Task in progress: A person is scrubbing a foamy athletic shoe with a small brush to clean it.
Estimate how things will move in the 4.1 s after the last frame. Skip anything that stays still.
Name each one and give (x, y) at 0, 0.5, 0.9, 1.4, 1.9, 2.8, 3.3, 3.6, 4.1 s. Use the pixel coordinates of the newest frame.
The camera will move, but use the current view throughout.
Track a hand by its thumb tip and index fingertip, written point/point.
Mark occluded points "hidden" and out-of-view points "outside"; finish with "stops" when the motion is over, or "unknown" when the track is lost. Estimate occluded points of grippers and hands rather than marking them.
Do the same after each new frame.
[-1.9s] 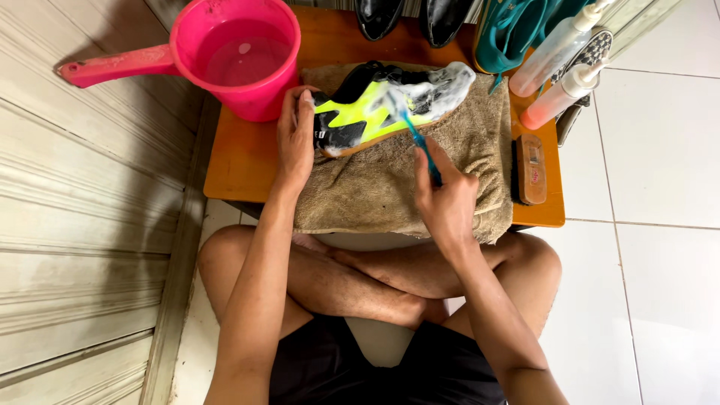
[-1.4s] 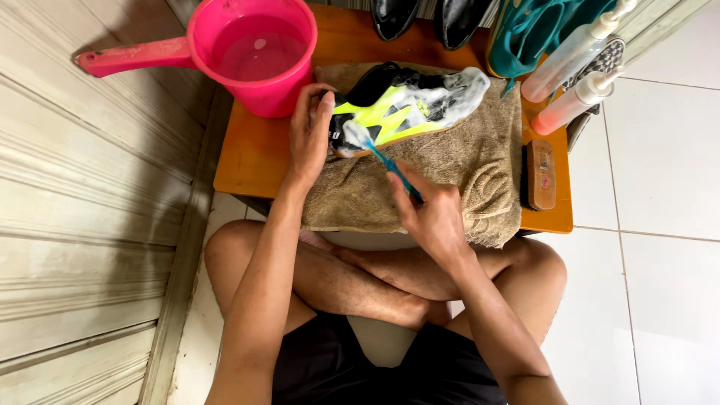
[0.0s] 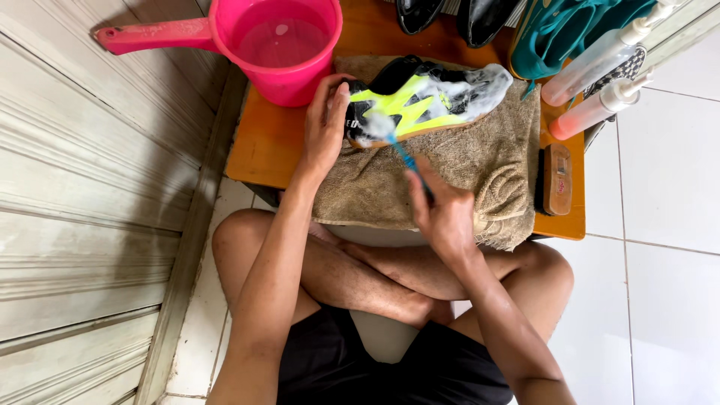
blue toothbrush: (405, 158) (419, 152) (414, 164) (425, 159) (435, 146) (398, 146) (395, 154) (407, 165) (408, 161)
right hand: (410, 180)/(416, 156) (425, 174)/(432, 154) (426, 179)/(431, 158) (429, 179)/(434, 158) (437, 162)/(440, 146) (402, 157)/(406, 139) (399, 167)/(403, 147) (412, 180)/(417, 163) (415, 177)/(416, 159)

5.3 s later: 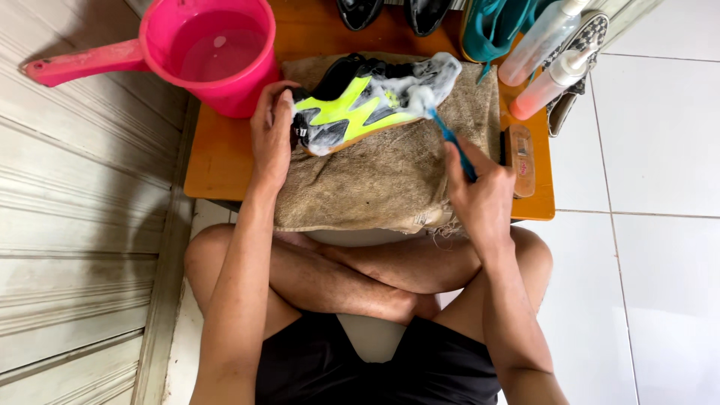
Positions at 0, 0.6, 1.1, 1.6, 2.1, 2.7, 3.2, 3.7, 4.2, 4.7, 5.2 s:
black and neon yellow athletic shoe: (369, 102) (395, 111) (436, 111) (414, 111) (421, 119) (433, 91) (397, 111) (397, 111) (397, 111) (397, 111) (359, 105)
blue toothbrush: (447, 135) (468, 134) (468, 132) (489, 133) (493, 161) (449, 185) (430, 169) (398, 122) (359, 44) (348, 41) (279, 26)
left hand: (286, 94)/(296, 85) (300, 122)/(311, 106) (399, 100)/(373, 102) (395, 114)/(386, 114) (378, 119)/(382, 109) (370, 75)/(374, 89) (347, 120)/(341, 80) (312, 134)/(327, 120) (360, 138)/(375, 135) (395, 158)/(375, 109) (354, 157)/(336, 100)
right hand: (447, 146)/(447, 140) (472, 142)/(471, 139) (466, 138)/(467, 134) (495, 143)/(489, 140) (496, 173)/(495, 164) (456, 196)/(448, 191) (435, 182)/(430, 175) (409, 137)/(407, 141) (357, 45)/(366, 36) (352, 42)/(354, 39) (293, 26)/(290, 53)

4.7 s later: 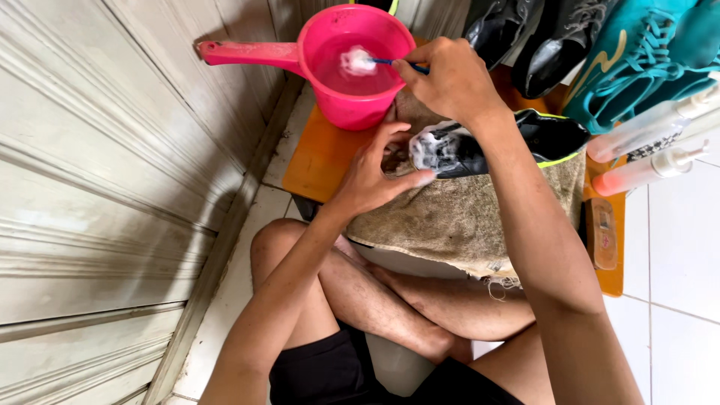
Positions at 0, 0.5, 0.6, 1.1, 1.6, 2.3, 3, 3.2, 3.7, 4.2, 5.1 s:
black and neon yellow athletic shoe: (491, 146) (442, 133) (434, 137) (430, 114) (445, 109) (457, 111) (455, 119) (450, 116) (441, 117) (439, 109) (459, 111)
blue toothbrush: (390, 63) (335, 47) (341, 53) (429, 155) (429, 158) (453, 172) (422, 166) (405, 168) (408, 153) (432, 160) (424, 157)
left hand: (430, 177)/(410, 128) (386, 173)/(372, 117) (379, 170)/(364, 115) (372, 140)/(351, 113) (372, 136)/(351, 116) (382, 156)/(354, 109) (371, 141)/(355, 128) (367, 142)/(352, 132) (370, 146)/(353, 138) (368, 134)/(355, 136) (369, 143)/(356, 134)
right hand: (396, 64)/(395, 61) (349, 49)/(341, 73) (357, 58)/(348, 80) (432, 172)/(425, 162) (428, 177)/(430, 160) (459, 191)/(459, 172) (425, 186)/(425, 170) (408, 188)/(408, 173) (413, 173)/(412, 158) (435, 180)/(435, 164) (425, 177)/(426, 161)

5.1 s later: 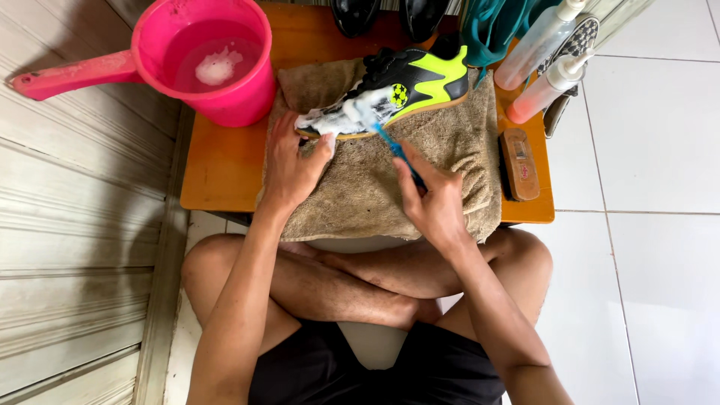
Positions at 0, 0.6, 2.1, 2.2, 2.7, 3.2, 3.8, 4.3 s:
black and neon yellow athletic shoe: (389, 93) (391, 98) (388, 96) (386, 91) (387, 81) (398, 87) (372, 109) (369, 107)
blue toothbrush: (393, 145) (435, 120) (446, 122) (448, 119) (430, 122) (430, 127) (414, 143) (434, 153)
left hand: (335, 135)/(322, 126) (336, 144)/(319, 136) (330, 144)/(320, 126) (331, 134)/(325, 124) (347, 110)/(319, 115) (366, 122)/(313, 98) (325, 135)/(290, 107) (312, 131)/(289, 109)
right hand: (395, 165)/(396, 149) (439, 137)/(440, 125) (448, 137)/(448, 124) (451, 136)/(449, 122) (431, 141)/(431, 124) (433, 143)/(429, 130) (418, 159)/(409, 148) (439, 173)/(432, 164)

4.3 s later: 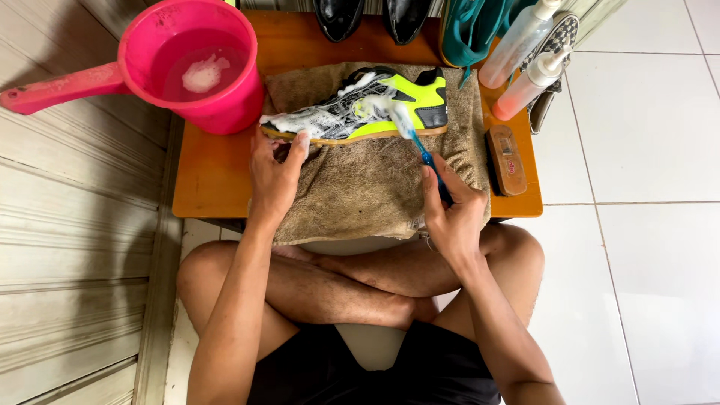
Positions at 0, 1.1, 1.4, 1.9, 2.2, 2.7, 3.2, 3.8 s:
blue toothbrush: (423, 153) (427, 146) (434, 134) (420, 144) (432, 139) (415, 134) (416, 133) (426, 117)
right hand: (429, 173)/(422, 164) (427, 158)/(431, 147) (431, 157)/(436, 144) (421, 164)/(424, 155) (436, 157)/(435, 148) (426, 155)/(405, 156) (418, 149)/(419, 135) (431, 135)/(432, 126)

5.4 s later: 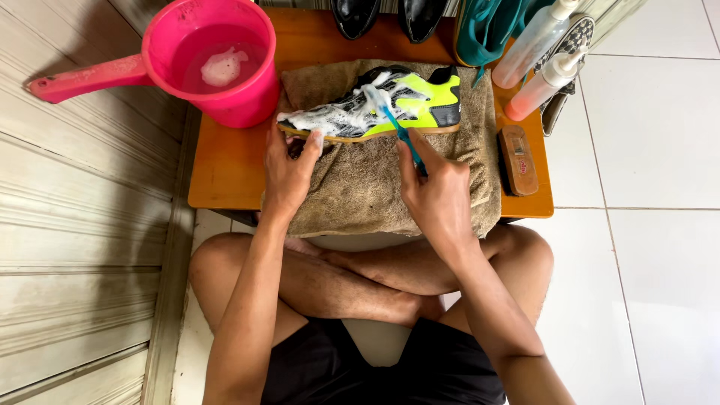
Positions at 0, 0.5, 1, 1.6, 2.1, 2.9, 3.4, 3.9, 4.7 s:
blue toothbrush: (399, 130) (406, 136) (425, 136) (424, 134) (432, 126) (442, 123) (449, 126) (470, 142) (430, 133)
left hand: (321, 131)/(291, 105) (318, 119)/(300, 109) (314, 117)/(304, 114) (316, 125)/(303, 113) (315, 131)/(296, 111) (314, 131)/(295, 113) (310, 132)/(302, 125) (306, 134)/(300, 131) (310, 129)/(304, 125)
right hand: (404, 145)/(404, 133) (407, 156)/(411, 143) (427, 156)/(431, 145) (427, 150)/(431, 138) (431, 140)/(435, 131) (447, 139)/(448, 130) (454, 142)/(448, 132) (477, 159)/(473, 149) (431, 148)/(433, 138)

